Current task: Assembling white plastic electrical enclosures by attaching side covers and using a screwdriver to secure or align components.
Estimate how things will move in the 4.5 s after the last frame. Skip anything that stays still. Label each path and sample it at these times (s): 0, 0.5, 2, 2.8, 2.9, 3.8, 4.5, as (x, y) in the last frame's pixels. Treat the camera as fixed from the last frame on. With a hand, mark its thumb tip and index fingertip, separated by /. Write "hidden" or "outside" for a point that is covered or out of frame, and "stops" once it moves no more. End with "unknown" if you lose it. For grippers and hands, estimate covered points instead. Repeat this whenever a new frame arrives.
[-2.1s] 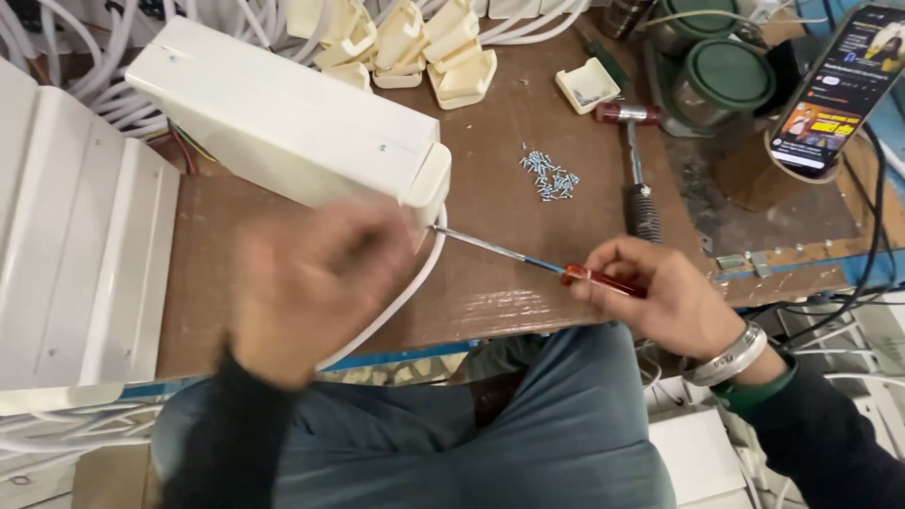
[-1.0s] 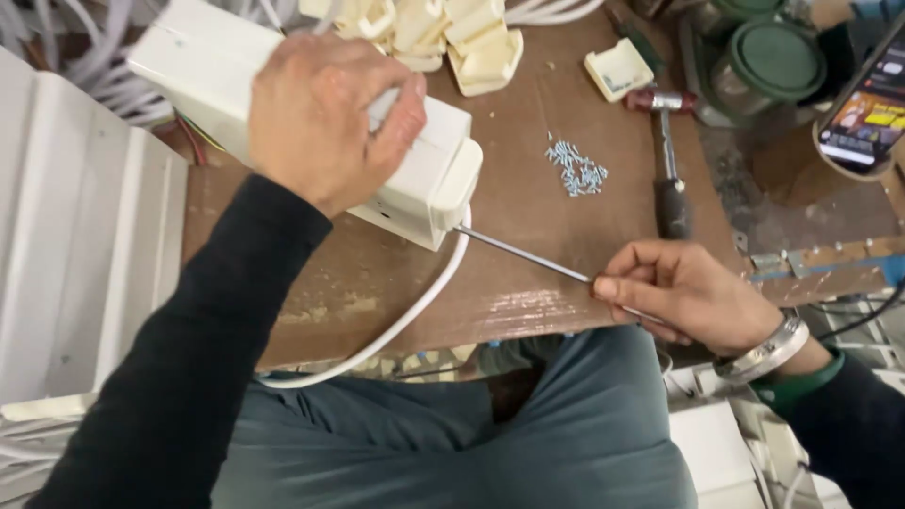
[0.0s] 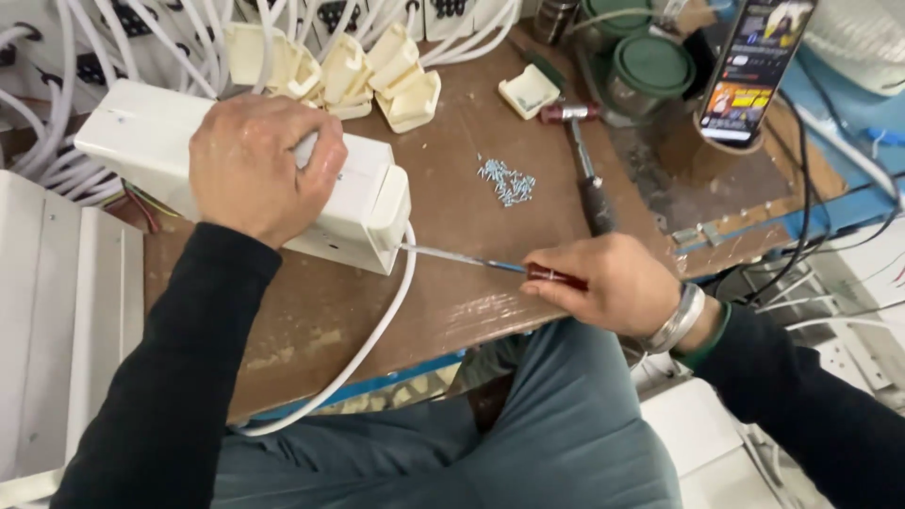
red-handled screwdriver: (506, 266) (507, 264) (502, 273) (501, 279) (497, 272) (529, 219) (522, 222)
left hand: (330, 134)/(324, 142) (331, 128)/(317, 144) (315, 138)/(306, 143) (307, 140)/(302, 147) (307, 135)/(304, 141) (304, 140)/(303, 145) (314, 138)/(313, 133)
right hand: (534, 287)/(532, 258) (533, 288)/(534, 253) (528, 298)/(526, 262) (522, 297)/(524, 283) (526, 292)/(529, 289) (559, 239)/(562, 205) (559, 227)/(562, 247)

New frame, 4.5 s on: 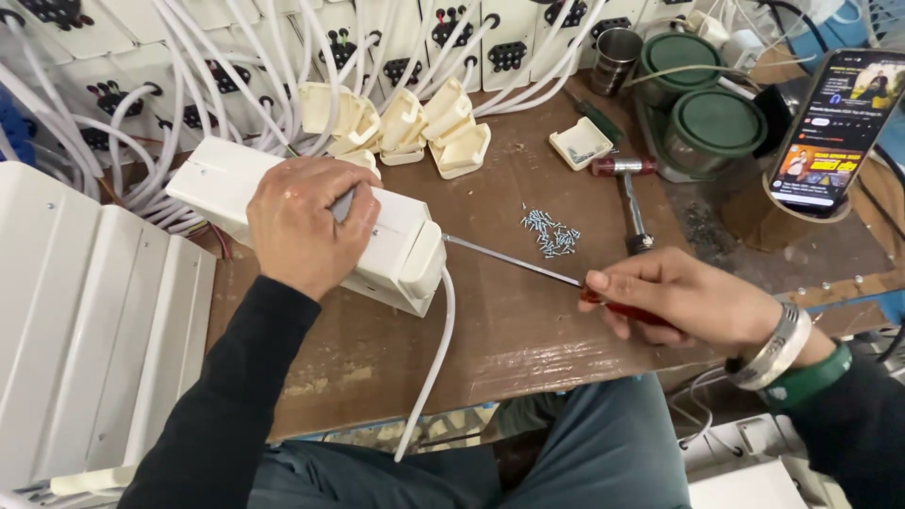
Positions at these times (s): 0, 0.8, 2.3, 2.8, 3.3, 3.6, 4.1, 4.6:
white enclosure with cream end cover and cable: (310, 223) (307, 218) (283, 217) stops
left hand: (368, 189)/(368, 184) (350, 181)/(356, 187) (353, 189)/(354, 194) (353, 190)/(355, 192) (353, 190)/(353, 194) (352, 191)/(351, 197) (359, 196)/(353, 197) (358, 202)/(353, 196)
right hand: (602, 288)/(605, 308) (599, 293)/(608, 270) (615, 310)/(624, 278) (611, 301)/(608, 286) (607, 285)/(609, 264) (601, 299)/(598, 280) (604, 295)/(605, 300) (612, 295)/(607, 281)

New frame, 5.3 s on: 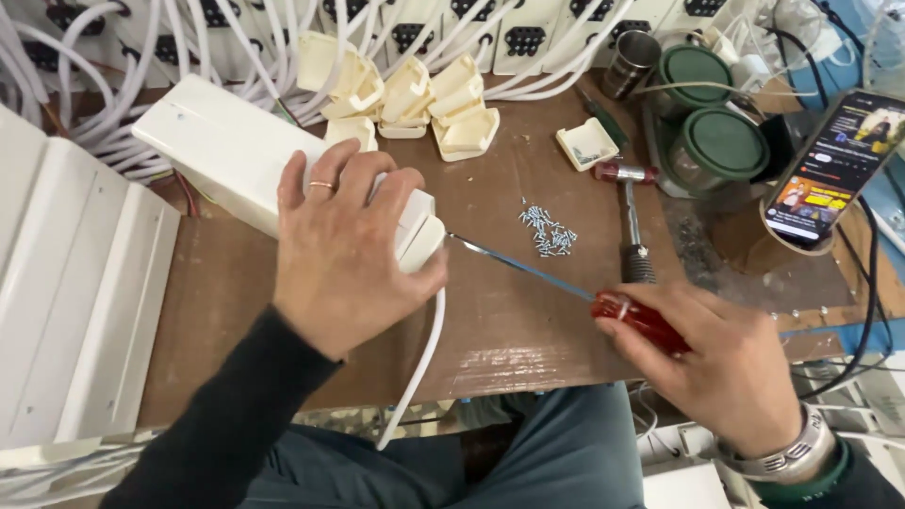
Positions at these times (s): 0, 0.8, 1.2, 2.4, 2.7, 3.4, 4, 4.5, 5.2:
red-handled screwdriver: (574, 290) (574, 283) (568, 297) (533, 253) (551, 268) (532, 292) (553, 302) stops
white enclosure with cream end cover and cable: (287, 181) (283, 187) (280, 186) hidden hidden (424, 243) (249, 208) (241, 220) (238, 220)
right hand: (611, 331)/(621, 295) (601, 316)/(608, 275) (615, 311)/(605, 323) (589, 288)/(579, 285) (604, 300)/(597, 300) (581, 297)/(560, 326) (574, 339)/(583, 307) (576, 345)/(575, 311) (592, 320)/(580, 306)

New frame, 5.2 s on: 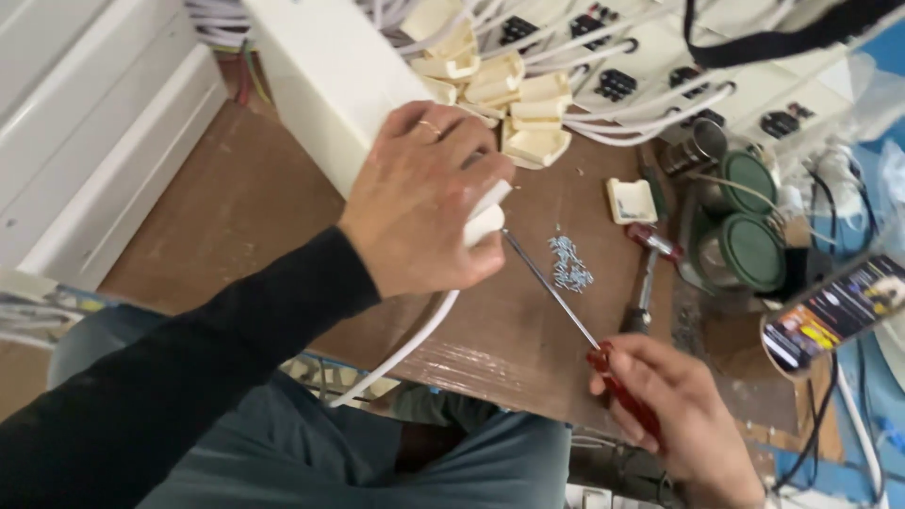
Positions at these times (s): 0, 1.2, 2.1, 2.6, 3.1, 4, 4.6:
white enclosure with cream end cover and cable: (368, 124) (377, 113) (381, 112) (387, 119) stops
left hand: (488, 238)/(495, 176) (498, 233)/(502, 187) (499, 232)/(510, 186) stops
right hand: (620, 364)/(610, 347) (608, 382)/(622, 363) (627, 360)/(605, 368) (641, 364)/(602, 370) (643, 354)/(624, 381) (642, 357)/(621, 372) (631, 367)/(617, 365)

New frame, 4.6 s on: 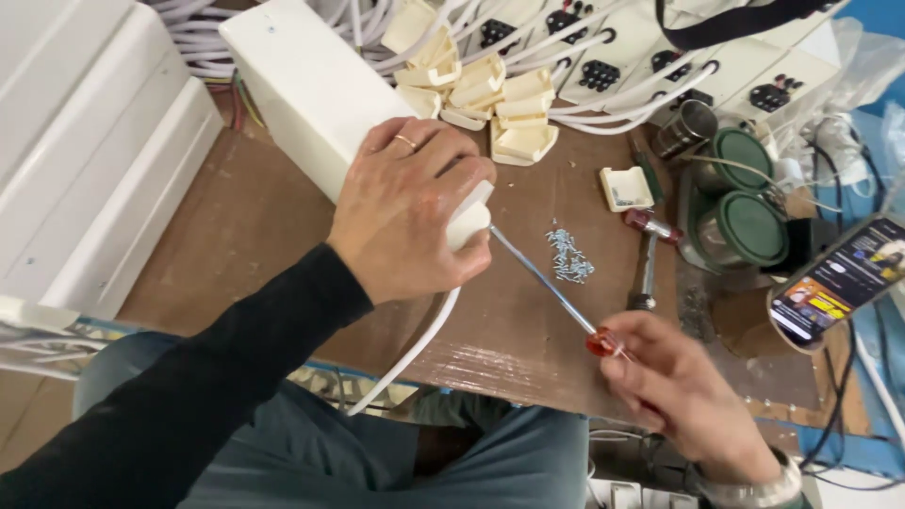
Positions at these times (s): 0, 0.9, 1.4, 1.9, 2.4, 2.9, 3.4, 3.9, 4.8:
red-handled screwdriver: (584, 324) (598, 319) (596, 323) (592, 326) (589, 326) (589, 331) (536, 379) (516, 373) (543, 355)
white enclosure with cream end cover and cable: (346, 136) (342, 136) (343, 133) (342, 137) (336, 133) (334, 134) (334, 136) (322, 136) (382, 154)
left hand: (475, 231)/(480, 184) (472, 233)/(484, 182) (475, 233)/(483, 192) (472, 237)/(481, 194) (470, 235)/(479, 197) (469, 234)/(482, 194) (464, 225)/(471, 189) (461, 206)/(468, 183) (328, 15)/(312, 24)
right hand: (621, 357)/(608, 357) (636, 321)/(614, 349) (636, 351)/(611, 362) (626, 347)/(619, 355) (623, 353)/(631, 329) (604, 357)/(625, 333) (564, 406)/(572, 380) (534, 404)/(545, 378) (566, 384)/(574, 363)

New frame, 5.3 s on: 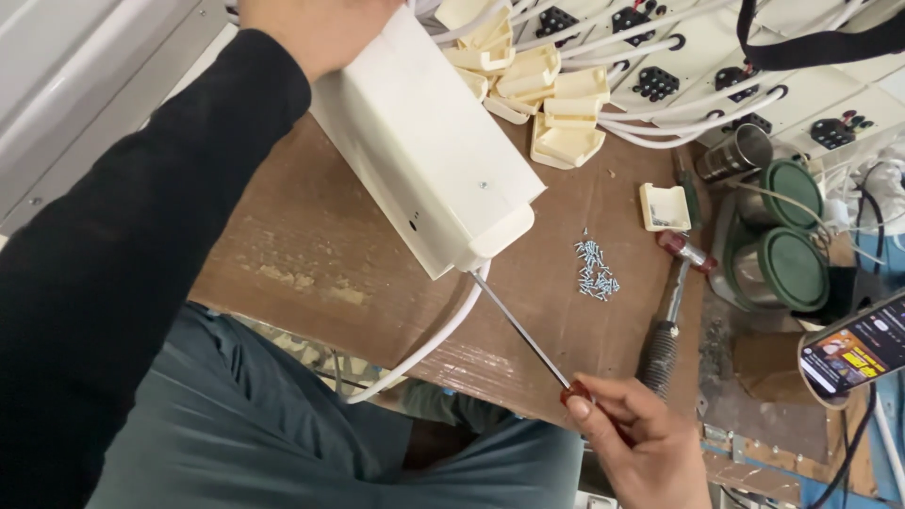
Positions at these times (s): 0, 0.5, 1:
red-handled screwdriver: (557, 373) (595, 385) (593, 350)
white enclosure with cream end cover and cable: (421, 141) (419, 134) (441, 137)
left hand: outside outside (560, 131)/(527, 132)
right hand: (580, 406)/(581, 383) (610, 421)/(607, 402) (518, 257)/(498, 272)

